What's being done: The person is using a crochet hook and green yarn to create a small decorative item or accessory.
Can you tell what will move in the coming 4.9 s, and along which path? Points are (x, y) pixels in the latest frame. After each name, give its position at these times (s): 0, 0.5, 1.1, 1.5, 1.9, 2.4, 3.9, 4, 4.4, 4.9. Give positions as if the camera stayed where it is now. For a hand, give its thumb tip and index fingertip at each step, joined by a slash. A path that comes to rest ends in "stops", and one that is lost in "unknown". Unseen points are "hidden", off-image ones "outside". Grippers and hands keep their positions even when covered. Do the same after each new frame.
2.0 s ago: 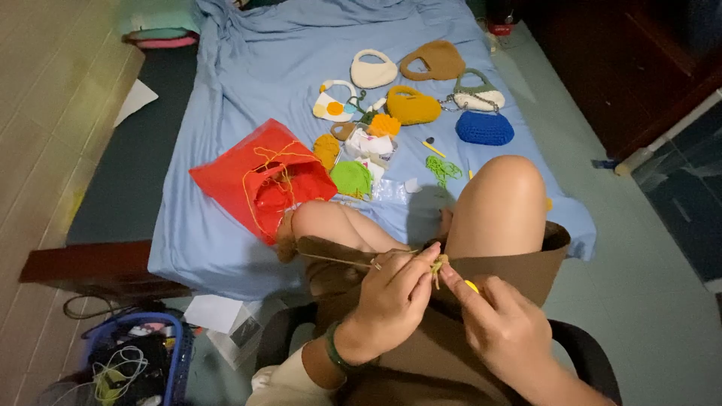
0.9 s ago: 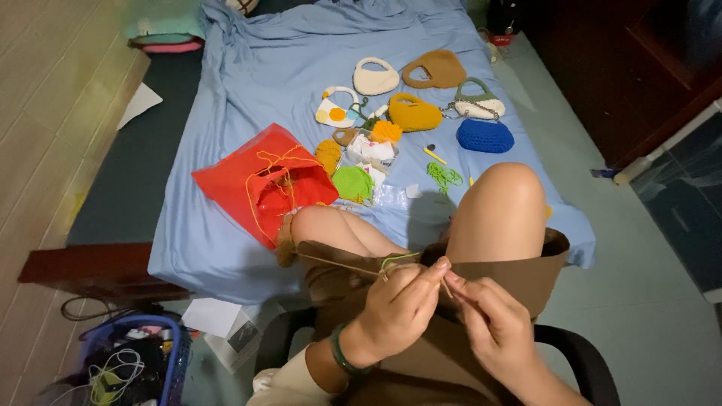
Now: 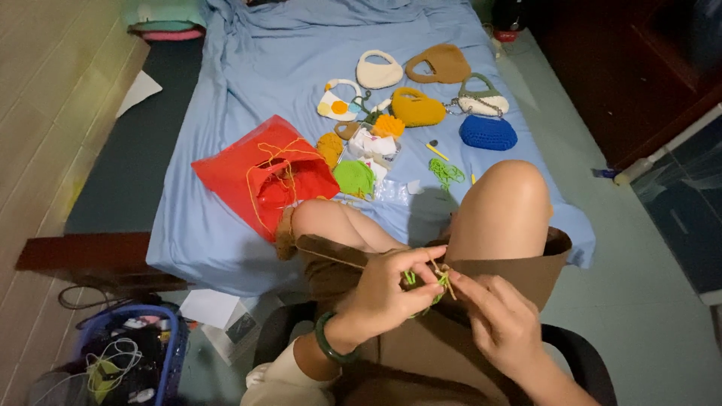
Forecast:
yellow-handled crochet hook: (452, 292) (449, 286) (473, 299) (472, 316) hidden hidden (467, 288) (463, 283) (476, 292) (481, 294)
small tan and green crochet piece: (438, 279) (436, 278) (441, 288) (445, 305) (449, 310) (442, 293) (454, 281) (459, 276) (450, 289) (445, 289)
left hand: (439, 285)/(448, 253) (437, 282)/(443, 240) (442, 289)/(449, 293) (450, 322)/(467, 293) (447, 302)/(461, 277) (441, 294)/(452, 275) (445, 281)/(463, 250) (450, 279)/(458, 246) (448, 284)/(452, 246) (443, 283)/(452, 271)
right hand: (471, 294)/(454, 277) (483, 302)/(452, 277) (485, 308)/(457, 286) (491, 318)/(448, 303) (485, 317)/(452, 296) (482, 300)/(453, 280) (471, 295)/(468, 272) (470, 288)/(469, 275) (472, 299)/(489, 279) (477, 304)/(499, 282)

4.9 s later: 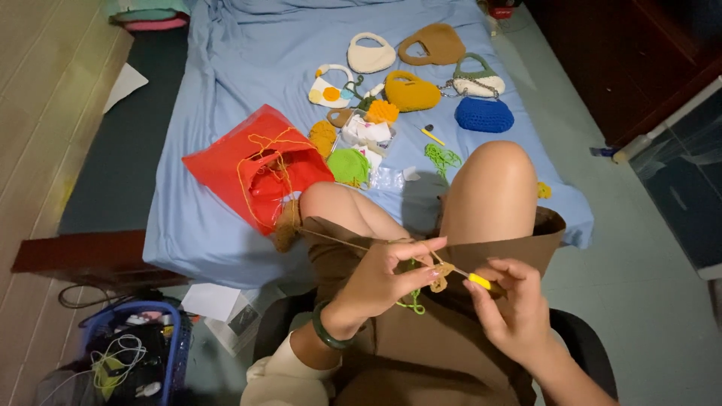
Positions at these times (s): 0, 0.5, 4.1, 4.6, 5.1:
small tan and green crochet piece: (440, 276) (439, 278) (675, 246) (480, 278) (473, 305)
left hand: (437, 271)/(447, 258) (434, 273)/(431, 281) (380, 139)/(375, 127) (461, 269)/(468, 248) (457, 293)/(475, 262)
right hand: (473, 290)/(495, 267) (477, 293)/(485, 265) (677, 236)/(664, 232) (508, 277)/(488, 253) (496, 305)/(476, 287)

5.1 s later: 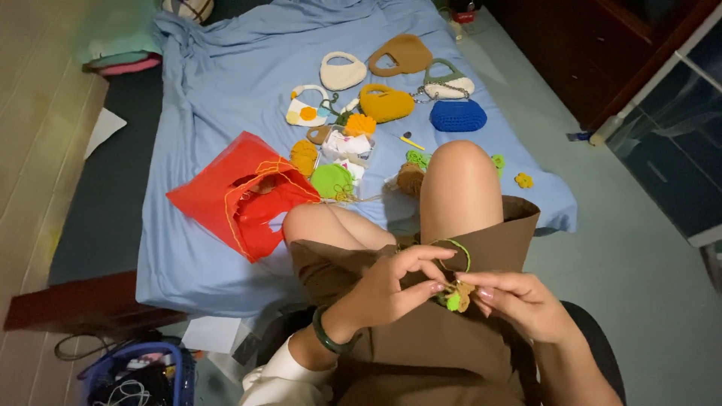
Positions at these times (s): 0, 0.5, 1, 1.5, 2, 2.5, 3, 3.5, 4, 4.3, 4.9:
yellow-handled crochet hook: hidden hidden hidden hidden (469, 297) (464, 290) (451, 291) (443, 278) (455, 281) (463, 283) (468, 282)
small tan and green crochet piece: (458, 297) (455, 301) (458, 295) (446, 276) (453, 281) (445, 294) (433, 293) (433, 291) (432, 272) stops
left hand: (438, 286)/(451, 253) (418, 272)/(446, 266) (461, 292)/(469, 258) (442, 280)/(459, 252) (444, 285)/(447, 239) (438, 294)/(447, 247) (427, 291)/(438, 246) (426, 292)/(439, 246) (431, 278)/(436, 236) (429, 267)/(428, 241) (429, 273)/(433, 238)
right hand: (482, 294)/(460, 279) (483, 301)/(458, 283) (479, 293)/(458, 275) (466, 285)/(450, 269) (468, 287)/(454, 258) (466, 297)/(452, 278) (464, 299)/(446, 286) (478, 302)/(447, 286) (474, 284)/(449, 269) (481, 284)/(441, 269) (475, 285)/(447, 273)

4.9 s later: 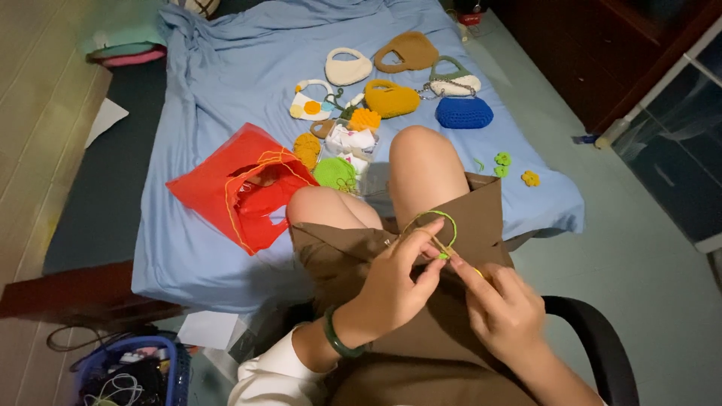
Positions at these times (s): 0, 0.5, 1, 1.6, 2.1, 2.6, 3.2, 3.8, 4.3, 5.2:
yellow-handled crochet hook: (477, 272) (462, 277) (455, 276) (448, 276) (458, 282) (462, 282) (460, 287) (465, 277) (469, 291) (468, 281)
small tan and green crochet piece: (443, 256) (456, 269) (440, 263) (429, 267) (434, 274) (443, 282) (442, 283) (449, 278) (458, 272) (444, 277)
left hand: (437, 262)/(441, 224) (451, 275)/(436, 218) (435, 270)/(430, 213) (421, 265)/(431, 222) (438, 279)/(449, 240) (446, 292)/(457, 251) (441, 291)/(459, 242) (448, 280)/(453, 227) (453, 277)/(457, 232) (442, 276)/(448, 229)
right hand: (485, 276)/(456, 262) (468, 285)/(466, 283) (472, 280)/(453, 265) (467, 290)/(444, 267) (467, 292)/(448, 271) (471, 290)/(450, 270) (463, 294)/(444, 273) (470, 283)/(470, 261) (473, 281)/(468, 262) (478, 285)/(471, 259)

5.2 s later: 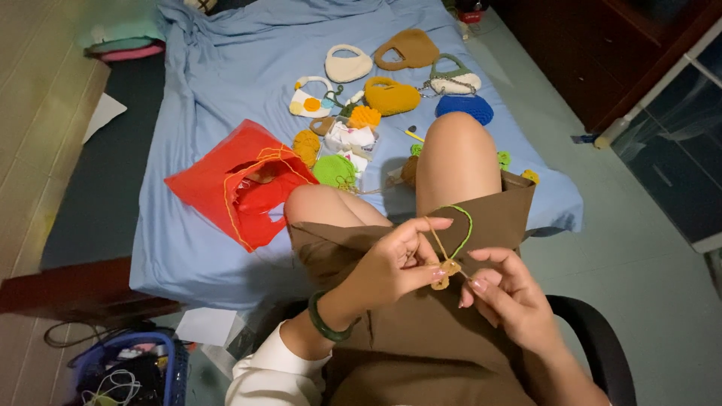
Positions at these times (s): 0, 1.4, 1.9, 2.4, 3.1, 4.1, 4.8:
yellow-handled crochet hook: (468, 279) (466, 278) (465, 279) (465, 280) (459, 282) (474, 294) (458, 279)
small tan and green crochet piece: (444, 274) (446, 278) (446, 279) (446, 280) (445, 283) (459, 267) (439, 282)
left hand: (442, 273)/(449, 225) (445, 278)/(453, 228) (443, 279)/(454, 230) (444, 279)/(454, 229) (445, 287)/(461, 242) (451, 273)/(463, 230) (435, 276)/(452, 237)
right hand: (478, 282)/(471, 256) (470, 285)/(456, 273) (469, 286)/(458, 274) (468, 286)/(458, 276) (466, 287)/(450, 275) (473, 278)/(462, 247) (473, 286)/(452, 275)

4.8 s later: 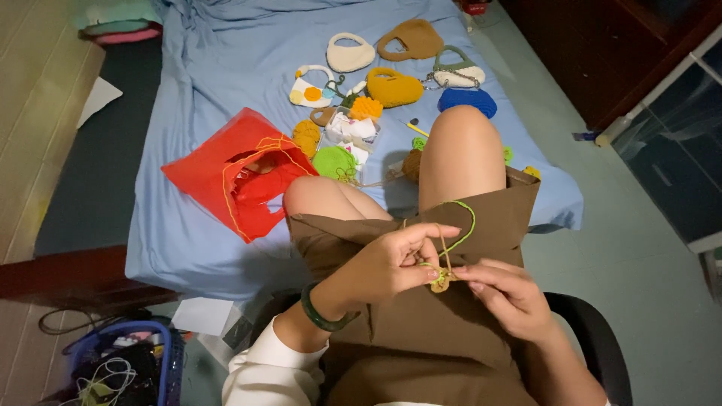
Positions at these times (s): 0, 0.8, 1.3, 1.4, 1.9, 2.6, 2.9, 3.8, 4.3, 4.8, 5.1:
yellow-handled crochet hook: (460, 276) (476, 272) (466, 266) (466, 268) (463, 268) (459, 269) (469, 272) (475, 268) (479, 265) (472, 267) (473, 269)
small tan and green crochet piece: (441, 279) (438, 264) (456, 256) (459, 258) (440, 250) (443, 266) (452, 273) (460, 265) (454, 265) stops
left hand: (438, 273)/(456, 233) (436, 263)/(451, 227) (448, 260)/(459, 228) (455, 263)/(454, 225) (435, 258)/(443, 214) (449, 267)/(460, 231) (449, 275)/(465, 243) (445, 261)/(482, 251) (450, 258)/(459, 219) (443, 257)/(456, 225) (446, 260)/(459, 228)
right hand: (475, 283)/(455, 272) (481, 280)/(454, 263) (474, 275)/(467, 271) (474, 276)/(469, 274) (480, 273)/(460, 254) (482, 280)/(454, 257) (478, 281)/(458, 255) (473, 272)/(457, 260) (480, 276)/(483, 256) (480, 277)/(475, 269) (482, 278)/(471, 265)

